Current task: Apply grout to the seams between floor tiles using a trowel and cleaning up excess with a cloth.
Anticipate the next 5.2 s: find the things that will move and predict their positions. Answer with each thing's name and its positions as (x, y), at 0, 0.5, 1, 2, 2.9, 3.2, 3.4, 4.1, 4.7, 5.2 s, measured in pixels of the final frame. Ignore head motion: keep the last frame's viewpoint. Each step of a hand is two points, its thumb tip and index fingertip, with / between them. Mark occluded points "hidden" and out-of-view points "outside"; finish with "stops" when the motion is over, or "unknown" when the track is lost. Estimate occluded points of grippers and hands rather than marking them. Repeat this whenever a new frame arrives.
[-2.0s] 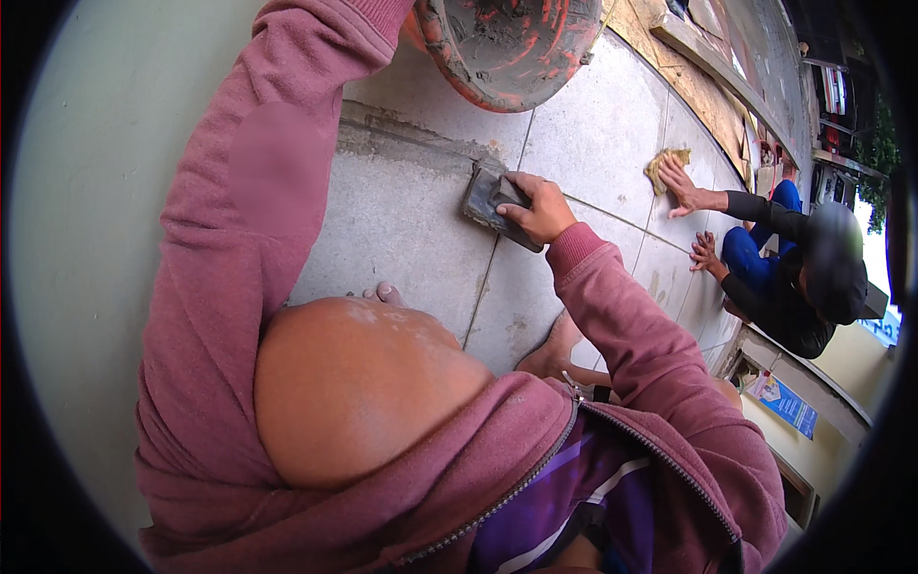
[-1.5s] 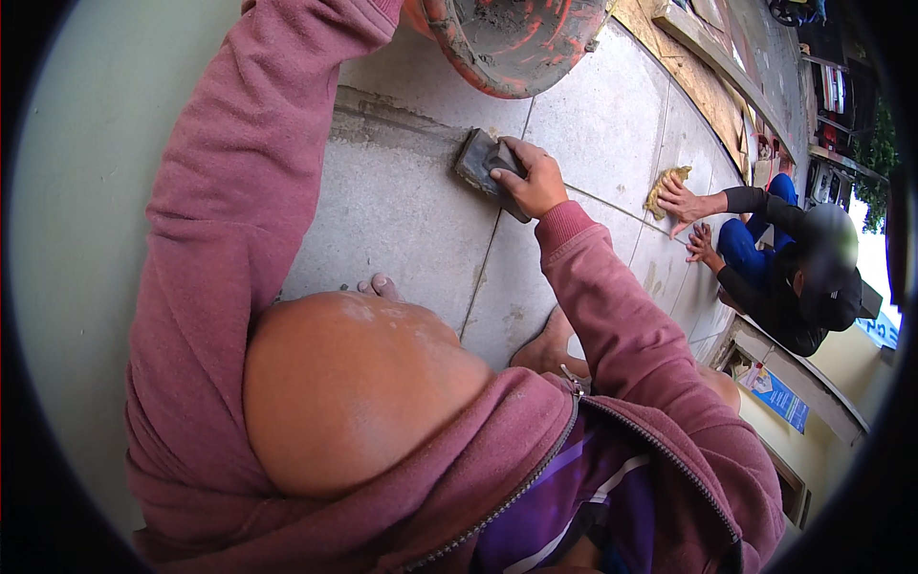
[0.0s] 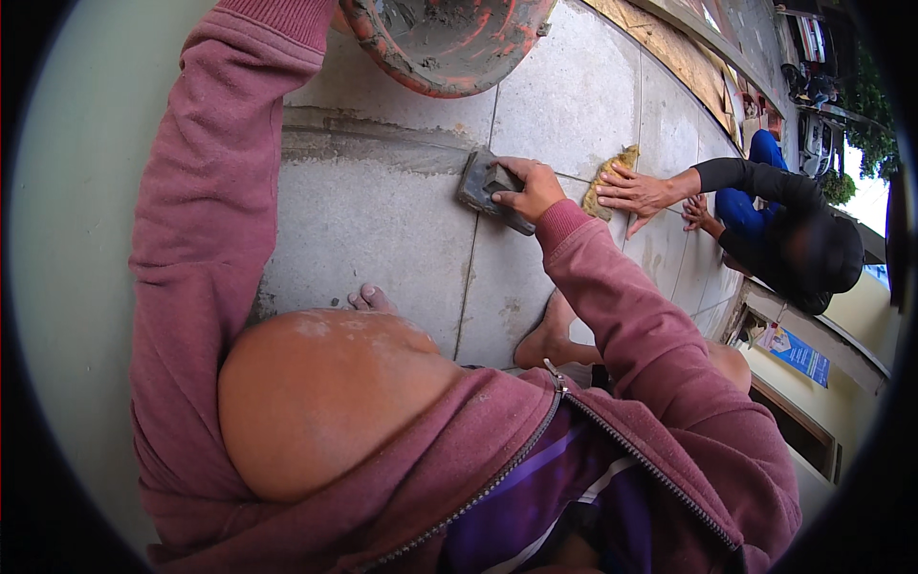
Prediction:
gray rubber grout float: (493, 191) (416, 197) (454, 146) (500, 209) (509, 174) (495, 235) (501, 242) (494, 242) (485, 232) (480, 291)
orange grout bucket: (445, 29) (436, 16) (442, 5) (437, 37) (436, 46) (419, 47) (432, 50) (422, 54) (419, 52) (415, 50)
right hand: (501, 197)/(498, 166) (424, 185)/(426, 165) (465, 167)/(474, 116) (502, 198)/(507, 188) (509, 173)/(508, 143) (502, 239)/(487, 207) (498, 246)/(503, 213) (497, 245)/(491, 211) (486, 227)/(491, 195) (485, 296)/(470, 263)

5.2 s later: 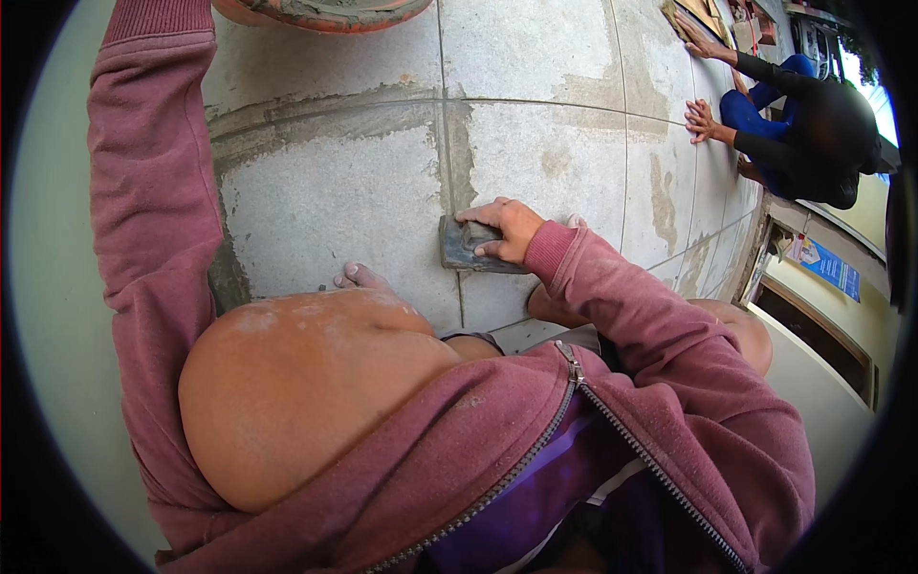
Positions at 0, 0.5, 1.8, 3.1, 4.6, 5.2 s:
gray rubber grout float: (478, 244) (471, 199) (538, 102) (452, 153) (541, 139) (499, 101)
orange grout bucket: (333, 10) outside outside outside outside outside
right hand: (483, 248)/(461, 215) (471, 196)/(448, 167) (544, 82)/(518, 84) (457, 130)/(463, 118) (537, 135)/(539, 111) (510, 70)/(489, 58)

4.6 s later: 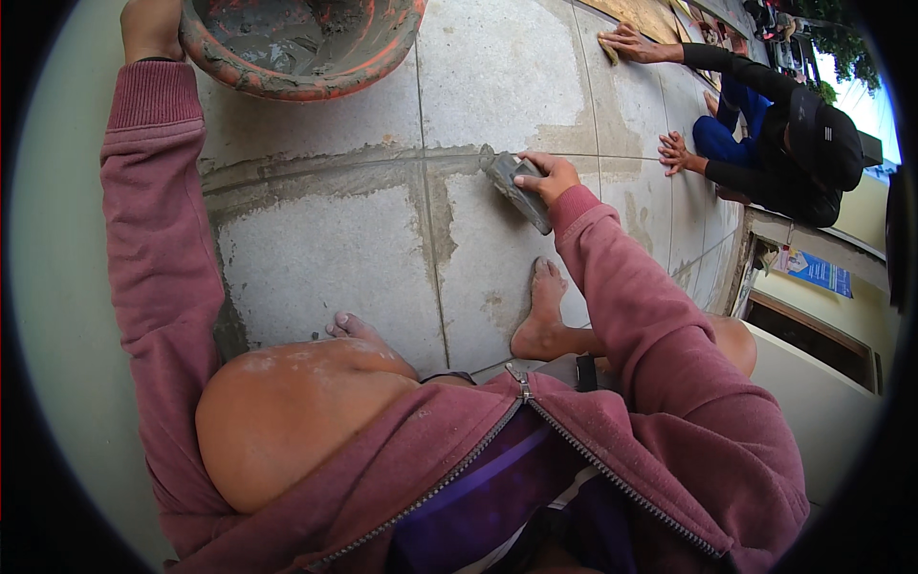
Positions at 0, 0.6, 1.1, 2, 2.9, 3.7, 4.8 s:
gray rubber grout float: (518, 188) (474, 160) (349, 130) (512, 172) (515, 180) (544, 185) (559, 183)
orange grout bucket: (303, 29) (331, 14) (336, 20) (342, 14) (317, 16) (296, 14) (284, 7)
right hand: (514, 185)/(515, 161) (483, 130)/(464, 118) (342, 106)/(340, 100) (528, 178)/(521, 153) (520, 171)/(516, 167) (559, 178)/(544, 165) (572, 176)/(559, 164)

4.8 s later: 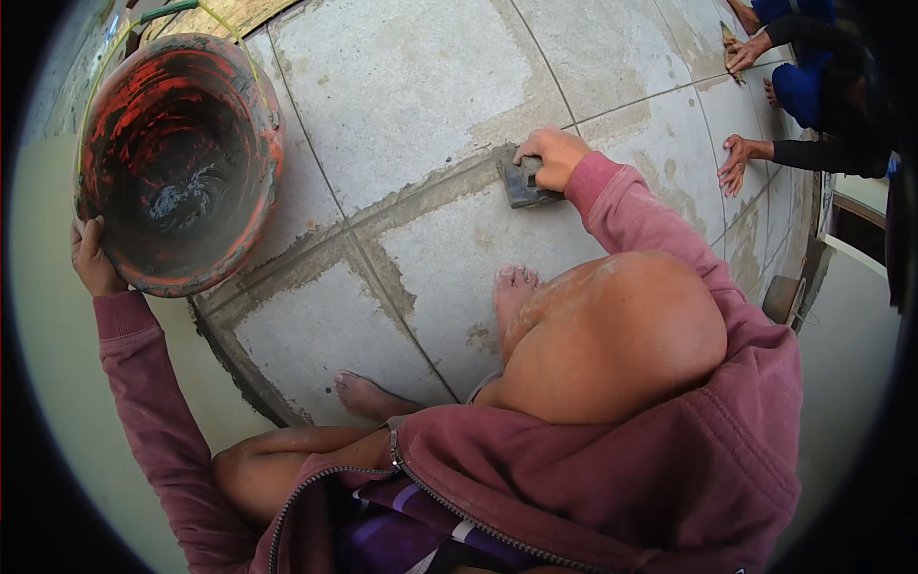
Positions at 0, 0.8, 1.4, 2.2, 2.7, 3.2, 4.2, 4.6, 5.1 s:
gray rubber grout float: (528, 178) (549, 168) (558, 172) (561, 165) (562, 162) (572, 152) (409, 251) (597, 158) (594, 153)
right hand: (541, 164)/(521, 154) (564, 161)/(547, 150) (575, 168)/(557, 152) (579, 168)/(562, 152) (579, 160)/(559, 143) (590, 142)/(577, 130) (403, 236)/(407, 236) (597, 157)/(583, 133) (606, 142)/(588, 128)

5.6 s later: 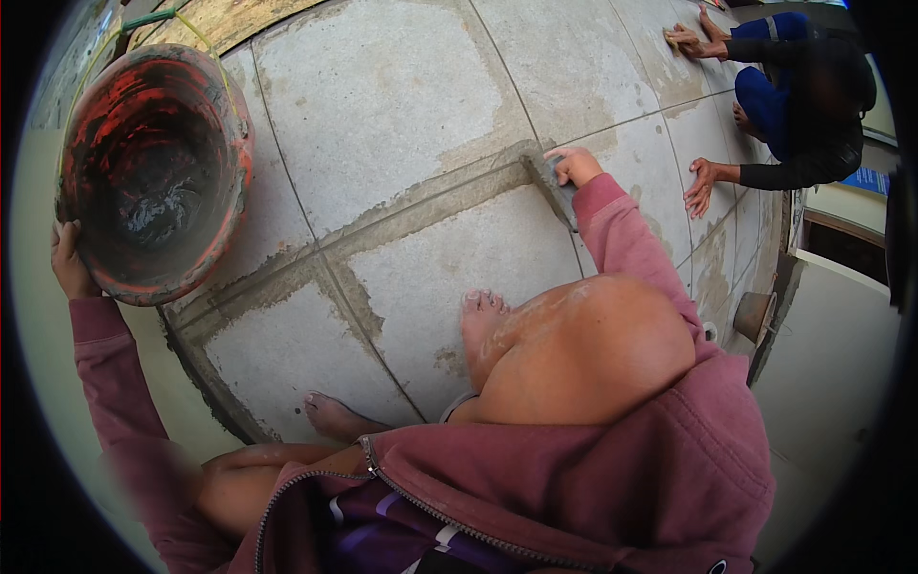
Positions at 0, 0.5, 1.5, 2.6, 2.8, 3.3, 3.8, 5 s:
gray rubber grout float: (551, 189) (495, 219) (568, 160) (260, 241) (338, 278) (299, 241) (569, 229) (580, 199)
left hand: (69, 225)/(73, 214) (70, 217)/(72, 210) (71, 223)/(75, 213) (92, 196)/(86, 177) (86, 208)/(83, 200) (104, 169)/(101, 156) (69, 198)/(71, 185) (60, 213)/(65, 203)
right hand: (554, 176)/(551, 173) (507, 197)/(491, 191) (574, 147)/(568, 141) (282, 256)/(247, 222) (342, 267)/(309, 235) (278, 211)/(276, 225) (579, 218)/(563, 205) (581, 184)/(570, 164)

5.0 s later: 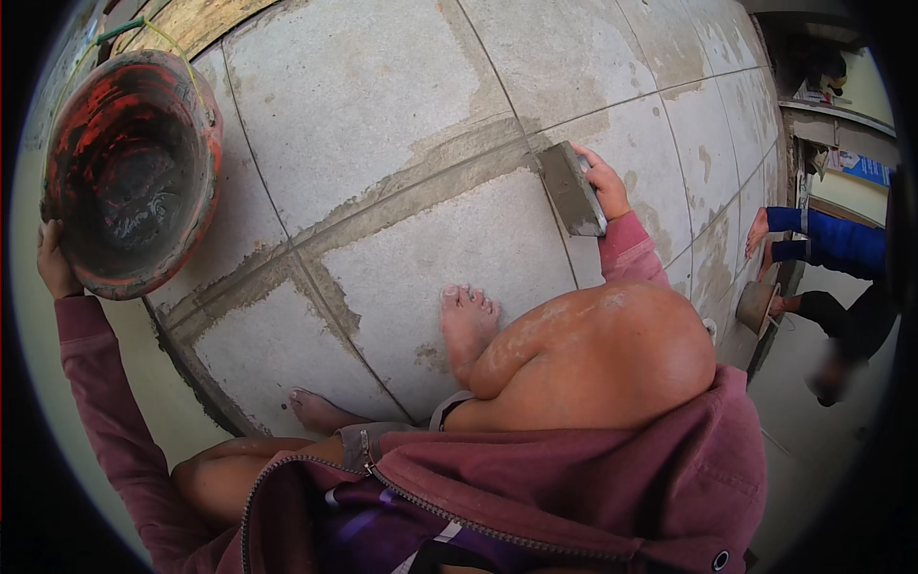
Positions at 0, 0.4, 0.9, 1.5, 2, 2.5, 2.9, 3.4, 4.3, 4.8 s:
gray rubber grout float: (572, 189) (548, 215) (556, 207) (551, 208) (558, 212) (543, 220) (591, 194) (542, 208) (523, 198) (522, 210)
orange grout bucket: (135, 174) (134, 174) (131, 172) (130, 174) (131, 173) (136, 172) (120, 182) (121, 208) (66, 278) (66, 278)
left hand: (54, 219)/(59, 210) (53, 226)/(57, 220) (54, 220)/(58, 219) (53, 222)/(58, 211) (54, 223)/(59, 217) (61, 228)/(62, 216) (68, 239)/(71, 242) (79, 301)/(86, 306) (383, 178)/(381, 164) unknown
right hand: (574, 173)/(563, 152) (550, 192)/(534, 157) (554, 190)/(539, 155) (550, 192)/(539, 165) (564, 185)/(540, 169) (541, 198)/(536, 157) (569, 179)/(540, 171) (535, 191)/(527, 159) (476, 181)/(409, 160) (559, 164)/(440, 172)

